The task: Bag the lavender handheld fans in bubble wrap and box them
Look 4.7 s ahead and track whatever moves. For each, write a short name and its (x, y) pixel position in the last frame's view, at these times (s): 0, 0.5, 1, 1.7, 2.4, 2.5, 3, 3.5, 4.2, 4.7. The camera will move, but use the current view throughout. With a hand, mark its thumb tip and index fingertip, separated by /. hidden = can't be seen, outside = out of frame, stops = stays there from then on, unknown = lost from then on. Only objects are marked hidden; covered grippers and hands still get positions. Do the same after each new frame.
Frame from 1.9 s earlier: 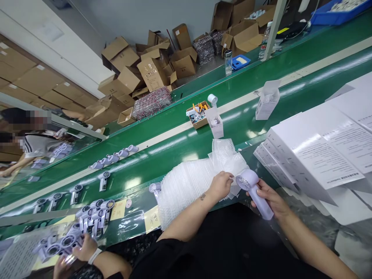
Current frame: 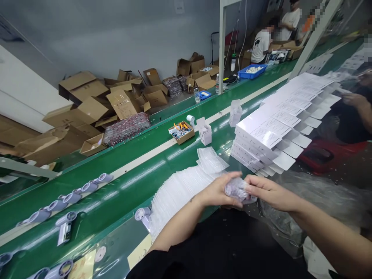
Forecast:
lavender handheld fan: (239, 190) (195, 172) (167, 156) (179, 136) hidden hidden hidden hidden hidden hidden
lavender handheld fan: hidden hidden hidden (131, 201) (129, 213) (128, 215) (184, 171) (245, 176) (239, 168) (247, 181)
bubble wrap bag: (239, 190) (193, 170) (165, 156) (179, 135) hidden hidden hidden hidden hidden hidden
bubble wrap bag: hidden hidden hidden hidden hidden hidden (207, 159) (214, 160) (219, 156) (239, 176)
white product box: (262, 130) (252, 132) (212, 140) (183, 145) (190, 144) (195, 138) stops
left hand: (240, 204)/(238, 179) (178, 168)/(180, 166) (156, 159)/(154, 158) (184, 139)/(180, 136) (135, 223)/(132, 221) (137, 226)/(135, 226) (186, 185)/(188, 188) (222, 170)/(223, 170) (225, 171)/(226, 173) (240, 176)/(235, 180)
right hand: (251, 184)/(250, 189) (264, 158)/(263, 153) unknown

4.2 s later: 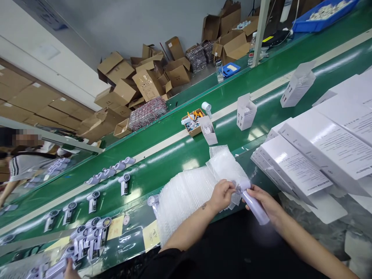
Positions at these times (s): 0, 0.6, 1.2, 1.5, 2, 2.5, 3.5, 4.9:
lavender handheld fan: (252, 201) (257, 235) (238, 272) (183, 237) (149, 156) (171, 134) (190, 132) hidden
bubble wrap bag: (229, 170) (248, 217) (244, 252) (201, 208) (167, 151) (179, 138) (195, 133) hidden
white product box: hidden (294, 169) (294, 169) (267, 175) (194, 142) (192, 143) (198, 141) (214, 129)
left hand: (235, 189)/(235, 191) (249, 216)/(243, 213) (238, 238)/(238, 216) (181, 192)/(186, 189) (155, 156)/(156, 152) (174, 143)/(174, 141) (196, 148)/(193, 140) (149, 215)/(148, 212)
right hand: (246, 190)/(245, 188) (263, 221)/(268, 226) (276, 222)/(291, 206) (284, 207)/(293, 206) (192, 152)/(191, 143) (194, 144)/(192, 138) (194, 142)/(195, 134) (206, 183)/(208, 180)

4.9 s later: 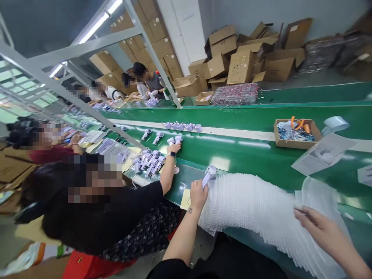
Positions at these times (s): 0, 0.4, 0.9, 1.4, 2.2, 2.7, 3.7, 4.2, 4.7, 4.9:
lavender handheld fan: (206, 178) (322, 246) outside outside outside outside (300, 215) (302, 161) (315, 150) (320, 154)
bubble wrap bag: hidden (345, 215) (347, 218) outside outside hidden (301, 212) (297, 157) (318, 147) (324, 151)
white product box: hidden outside outside outside outside outside outside (336, 161) (316, 159) (328, 161)
left hand: (204, 185)/(203, 181) (311, 243)/(308, 257) (338, 237)/(336, 237) outside/(362, 246) outside outside (288, 190)/(285, 190) (289, 152)/(280, 150) (313, 145)/(305, 144) (331, 159)/(318, 151)
right hand: (297, 215)/(299, 212) (337, 244)/(312, 231) outside outside outside unknown

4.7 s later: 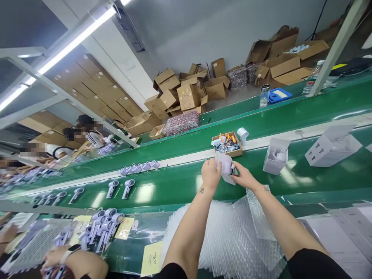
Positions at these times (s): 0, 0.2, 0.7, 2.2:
bubble wrap bag: (224, 164) (232, 163) (230, 167) hidden
white product box: (228, 172) (234, 172) (230, 168) (236, 175)
stack of bubble wrap bags: (224, 236) (224, 236) (224, 236) (208, 243)
left hand: (220, 164)/(217, 164) (236, 169)/(230, 164) (239, 191)/(234, 180) (223, 208)/(219, 194)
right hand: (233, 176)/(230, 166) (236, 175)/(233, 165) (236, 175)/(232, 161) (251, 273)/(256, 238)

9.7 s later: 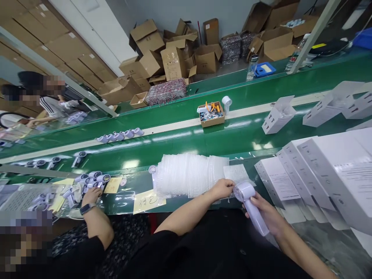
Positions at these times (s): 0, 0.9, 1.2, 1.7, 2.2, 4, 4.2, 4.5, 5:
lavender handheld fan: (251, 205) (242, 210) (242, 214) (225, 192) (199, 157) hidden hidden hidden hidden
lavender handheld fan: (153, 175) (153, 175) (153, 175) (153, 175) (153, 175) (151, 175) (152, 175) (148, 169) (257, 216)
bubble wrap bag: (236, 177) (235, 193) (241, 210) (226, 194) (197, 155) hidden hidden hidden hidden
white product box: (279, 180) (279, 180) (279, 180) (279, 180) hidden (240, 127) stops
left hand: (236, 188)/(236, 190) (234, 196)/(232, 198) (229, 200)/(228, 199) (222, 190)/(223, 180) (184, 149)/(186, 148) (148, 179)/(147, 179) (154, 181)/(153, 181) (148, 175)/(151, 175) (240, 192)/(241, 191)
right hand: (251, 199)/(247, 192) (244, 202)/(248, 206) (256, 210)/(256, 213) (266, 199)/(279, 203) unknown

